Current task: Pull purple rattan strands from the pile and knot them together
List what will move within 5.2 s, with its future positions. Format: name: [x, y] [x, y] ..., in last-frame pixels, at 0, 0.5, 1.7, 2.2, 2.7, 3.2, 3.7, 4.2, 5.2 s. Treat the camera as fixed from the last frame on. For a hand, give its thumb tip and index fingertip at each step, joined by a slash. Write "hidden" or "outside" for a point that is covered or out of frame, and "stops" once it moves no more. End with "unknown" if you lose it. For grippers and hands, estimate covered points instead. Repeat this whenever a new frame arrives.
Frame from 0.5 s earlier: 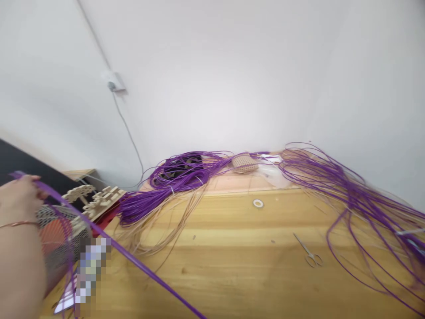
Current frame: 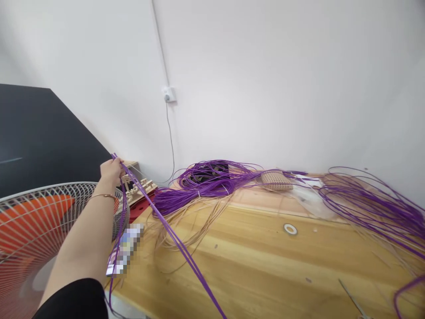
bunch of long purple rattan strands with a knotted end: [124, 168] [221, 184] [247, 220] [248, 225] [255, 235] [257, 239] [258, 237] [237, 210] [257, 214]
left hand: [123, 154]/[125, 164] [216, 182]/[217, 188] [252, 223]/[252, 236] [252, 220]/[249, 234] [254, 234]/[250, 251] [255, 237]/[251, 255] [258, 233]/[253, 249] [247, 210]/[247, 215] [255, 217]/[257, 228]

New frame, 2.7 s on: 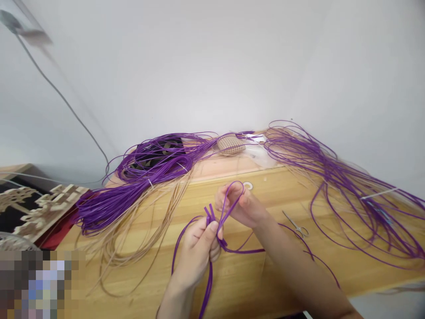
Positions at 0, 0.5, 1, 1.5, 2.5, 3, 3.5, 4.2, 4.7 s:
bunch of long purple rattan strands with a knotted end: [218, 222] [221, 227] [222, 224] [192, 197] [216, 198] [213, 193] [213, 191] [214, 188] [210, 189]
left hand: [216, 221]/[216, 237] [218, 225]/[218, 241] [221, 218]/[219, 233] [205, 192]/[207, 195] [213, 202]/[218, 215] [212, 196]/[217, 208] [210, 194]/[216, 203] [212, 191]/[219, 200] [212, 193]/[214, 189]
right hand: [241, 201]/[222, 195] [242, 192]/[227, 199] [239, 187]/[232, 196] [287, 165]/[287, 168] [215, 203]/[218, 207] [212, 202]/[216, 206] [214, 199]/[214, 200] [221, 193]/[211, 188] [220, 193]/[211, 192]

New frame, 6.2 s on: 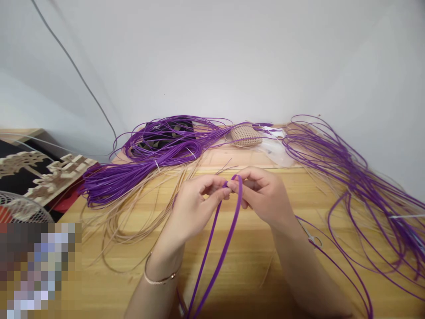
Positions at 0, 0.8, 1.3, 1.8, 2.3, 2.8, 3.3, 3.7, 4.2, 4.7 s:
bunch of long purple rattan strands with a knotted end: [230, 183] [222, 185] [217, 183] [220, 182] [212, 180] [218, 185] [217, 181] [223, 189] [221, 191] [219, 191]
left hand: [229, 189]/[232, 191] [227, 187]/[223, 196] [222, 183]/[218, 191] [225, 181]/[223, 190] [215, 180]/[214, 189] [223, 184]/[222, 193] [221, 183]/[220, 194] [225, 191]/[227, 201] [225, 194]/[231, 204] [223, 195]/[228, 202]
right hand: [227, 184]/[231, 187] [386, 106]/[349, 130] [308, 159]/[298, 142] [242, 211]/[236, 199] [278, 223]/[272, 224] [340, 310]/[278, 269] unknown

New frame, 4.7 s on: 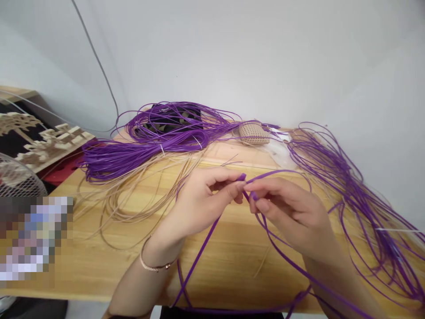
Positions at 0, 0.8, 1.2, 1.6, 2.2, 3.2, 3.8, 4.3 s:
bunch of long purple rattan strands with a knotted end: [243, 181] [248, 187] [249, 189] [251, 190] [247, 187] stops
left hand: [248, 184]/[251, 192] [252, 191]/[253, 193] [252, 192]/[253, 192] [257, 197]/[254, 196] [253, 191]/[253, 196] [249, 187]/[252, 189] [252, 190]/[252, 192] [255, 194]/[256, 196]
right hand: [257, 204]/[245, 189] [255, 199]/[251, 199] [256, 200]/[252, 201] [261, 203]/[255, 208] [262, 195]/[252, 208] [256, 201]/[257, 212] [255, 200]/[256, 216] [251, 190]/[253, 189]

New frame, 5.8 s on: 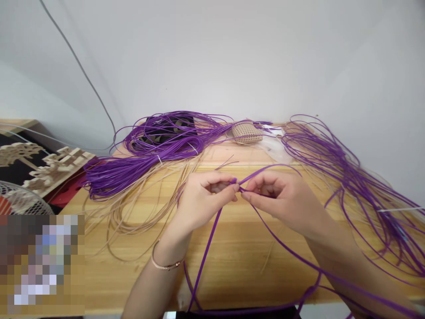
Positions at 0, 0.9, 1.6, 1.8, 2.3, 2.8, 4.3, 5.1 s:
bunch of long purple rattan strands with a knotted end: [237, 184] [231, 182] [241, 184] [241, 186] [241, 186] [242, 203] [245, 209] [246, 205]
left hand: [240, 187]/[239, 184] [234, 185]/[239, 185] [241, 188]/[246, 187] [241, 189]/[247, 189] [238, 190]/[248, 187] [248, 208]/[250, 210] [249, 214]/[259, 220] [254, 216]/[252, 211]
right hand: [241, 193]/[243, 194] [241, 198]/[230, 190] [247, 188]/[247, 192] [248, 189]/[246, 194] [246, 188]/[245, 192] [244, 207]/[254, 205] [243, 212]/[258, 195] [262, 206]/[257, 212]

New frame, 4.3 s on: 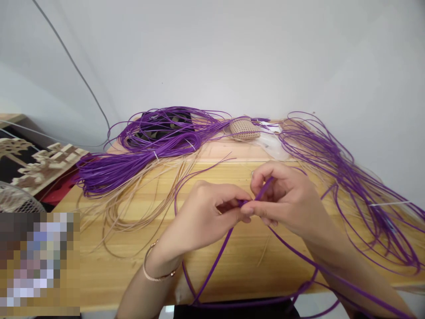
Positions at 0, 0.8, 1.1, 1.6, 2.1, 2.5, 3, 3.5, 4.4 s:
bunch of long purple rattan strands with a knotted end: [242, 204] [243, 200] [242, 197] [240, 193] [241, 193] [243, 191] [243, 186] [246, 192] [235, 183]
left hand: [246, 208]/[256, 214] [251, 211]/[249, 205] [251, 210]/[249, 204] [241, 205]/[249, 205] [237, 199]/[241, 204] [247, 200]/[244, 203] [256, 190]/[246, 195] [256, 199]/[249, 206] [240, 189]/[236, 196]
right hand: [240, 206]/[255, 189] [259, 201]/[254, 207] [255, 202]/[255, 211] [249, 198]/[248, 197] [244, 194]/[252, 204] [235, 182]/[241, 198] [239, 181]/[239, 193] [246, 183]/[252, 192] [238, 161]/[209, 149]

